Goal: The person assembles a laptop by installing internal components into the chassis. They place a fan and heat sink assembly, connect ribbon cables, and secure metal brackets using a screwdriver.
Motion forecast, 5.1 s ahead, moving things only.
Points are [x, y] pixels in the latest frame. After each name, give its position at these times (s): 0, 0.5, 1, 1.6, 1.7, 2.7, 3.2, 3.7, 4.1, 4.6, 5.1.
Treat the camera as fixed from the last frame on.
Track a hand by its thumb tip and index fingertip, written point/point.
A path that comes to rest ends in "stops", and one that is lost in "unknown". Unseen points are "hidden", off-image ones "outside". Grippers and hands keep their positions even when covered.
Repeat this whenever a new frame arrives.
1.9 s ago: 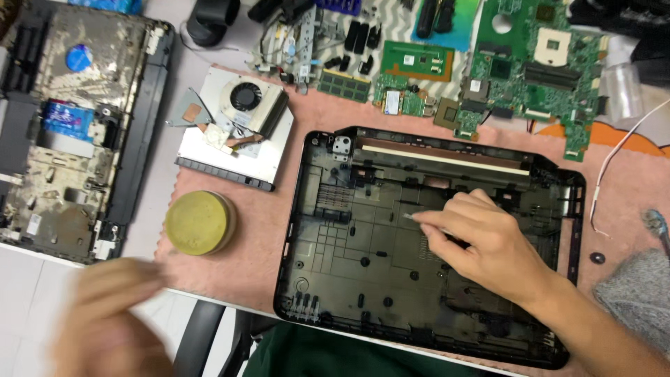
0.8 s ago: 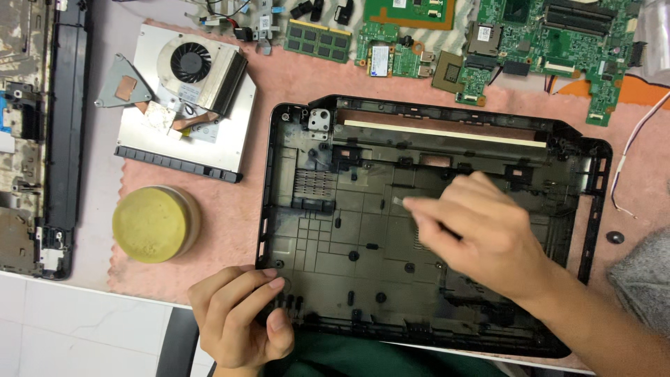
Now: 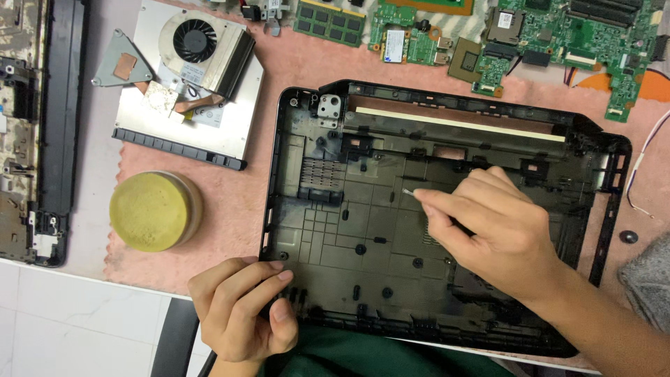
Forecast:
small metal screwdriver: [412, 194] [413, 192] [411, 198] [413, 206] [428, 189] [668, 176] stops
blue and grey toothbrush: hidden hidden hidden hidden hidden outside [618, 277] [548, 202] [550, 196] [658, 212] outside
left hand: [277, 303]/[287, 277] [276, 301]/[287, 278] [277, 299]/[288, 277] [277, 300]/[289, 277] [278, 300]/[288, 278] [396, 286]/[401, 274] [401, 297]/[400, 284] [395, 295]/[391, 281] [396, 298]/[392, 284] [404, 300]/[403, 282] [408, 295]/[416, 287]
right hand: [427, 198]/[419, 196] [428, 197]/[418, 197] [428, 202]/[420, 201] [434, 201]/[425, 205] [448, 192]/[436, 195] outside [606, 262]/[588, 243] [456, 187]/[452, 191] [448, 187]/[446, 188] [560, 180]/[560, 171] outside

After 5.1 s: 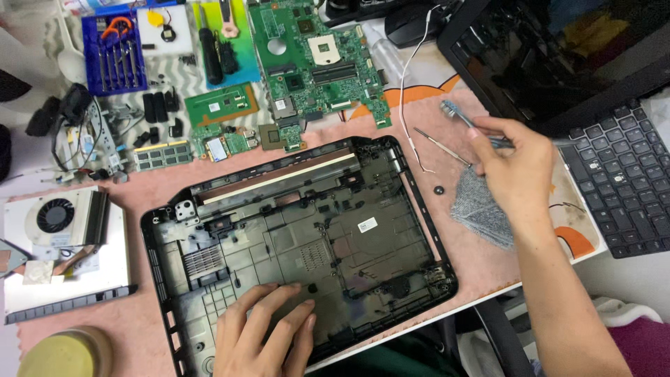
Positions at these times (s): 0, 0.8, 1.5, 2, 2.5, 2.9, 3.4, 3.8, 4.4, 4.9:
blue and grey toothbrush: [492, 137] [475, 148] stops
left hand: [312, 316]/[315, 307] [194, 341]/[188, 328] [155, 347]/[147, 318] [104, 359]/[110, 360] outside outside [57, 301]/[51, 295] [17, 362]/[8, 356] [11, 325]/[11, 324] [106, 174]/[111, 161]
right hand: [473, 133]/[474, 122] [475, 218]/[472, 208] [434, 194]/[435, 176] unknown

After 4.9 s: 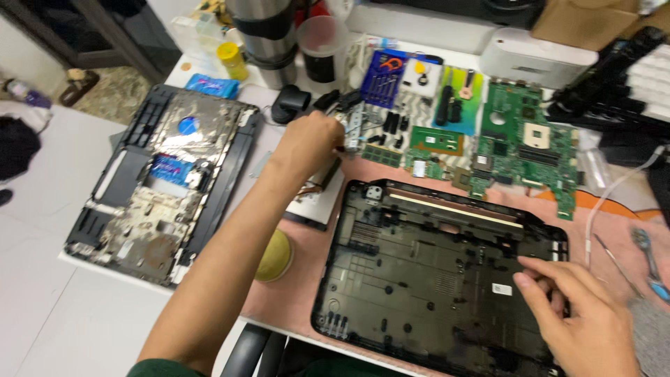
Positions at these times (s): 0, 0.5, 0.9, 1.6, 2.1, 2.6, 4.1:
power jack with black cable: hidden [340, 137] [319, 138] [315, 103] [418, 257] [439, 294] [370, 211]
left hand: [329, 152]/[337, 146] [327, 135]/[335, 136] [319, 138]/[315, 140] [311, 106]/[306, 102] [408, 238]/[414, 235] [428, 272]/[434, 253] [349, 216]/[352, 191]
right hand: [523, 278]/[522, 267] [524, 290]/[519, 273] [500, 290]/[498, 273] [484, 302]/[478, 282] [485, 311]/[532, 231] [443, 309]/[446, 306] [375, 221]/[373, 217]

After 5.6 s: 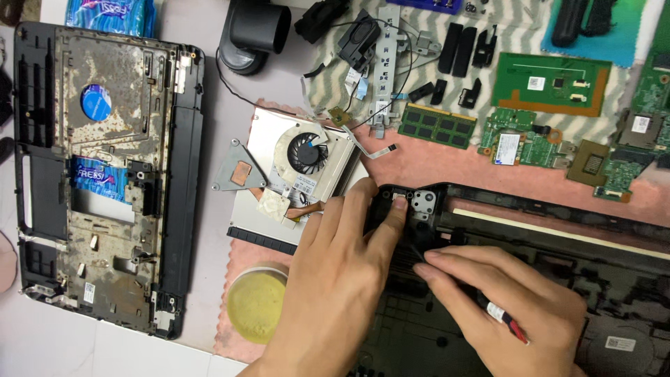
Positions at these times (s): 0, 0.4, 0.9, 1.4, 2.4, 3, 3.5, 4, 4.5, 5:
power jack with black cable: [418, 251] [403, 241] [395, 228] [390, 237] [400, 233] [401, 235] [406, 235] [423, 245] [425, 256] [418, 251]
left hand: [383, 240]/[398, 196] [375, 237]/[395, 196] [336, 208]/[363, 223] [351, 175]/[379, 168] [401, 172]/[374, 176] [381, 168]/[383, 173] [386, 176]/[375, 176] [392, 171]/[376, 179] [384, 199]/[363, 198] [367, 293]/[358, 277]
right hand: [421, 262]/[425, 258] [404, 270]/[400, 250] [402, 258]/[391, 232] [399, 264]/[384, 249] [403, 257]/[388, 244] [421, 254]/[408, 242] [415, 237]/[416, 235] [411, 250]/[423, 236] [424, 262]/[436, 248] [432, 270]/[427, 254]

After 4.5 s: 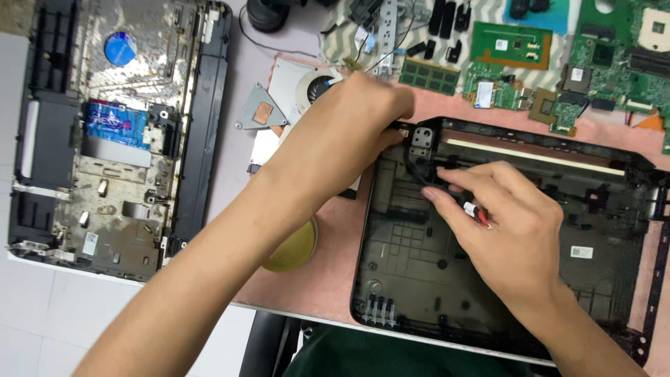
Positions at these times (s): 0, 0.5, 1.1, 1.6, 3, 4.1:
left hand: [390, 137]/[377, 126] [382, 213]/[371, 203] [407, 212]/[408, 170] [408, 207]/[415, 171] [383, 210]/[426, 179] [393, 214]/[426, 178]
right hand: [427, 186]/[438, 170] [433, 195]/[428, 183] [471, 170]/[475, 159] [462, 196]/[462, 192] [441, 181]/[446, 171] [498, 203]/[510, 169]

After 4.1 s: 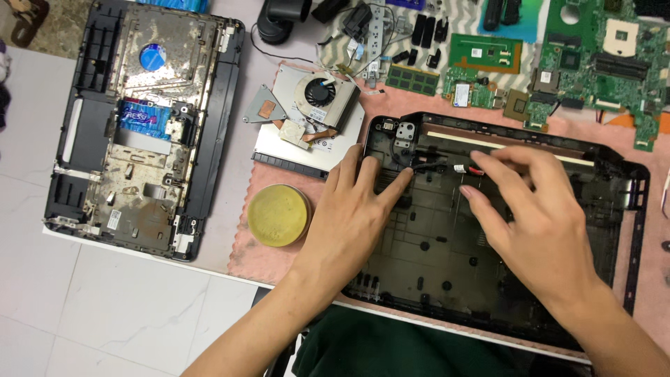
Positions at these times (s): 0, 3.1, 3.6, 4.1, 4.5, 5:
right hand: [471, 188]/[479, 156] [572, 247]/[577, 233] [533, 221]/[536, 204] [505, 106]/[509, 85] [410, 30]/[407, 13] [365, 5]/outside

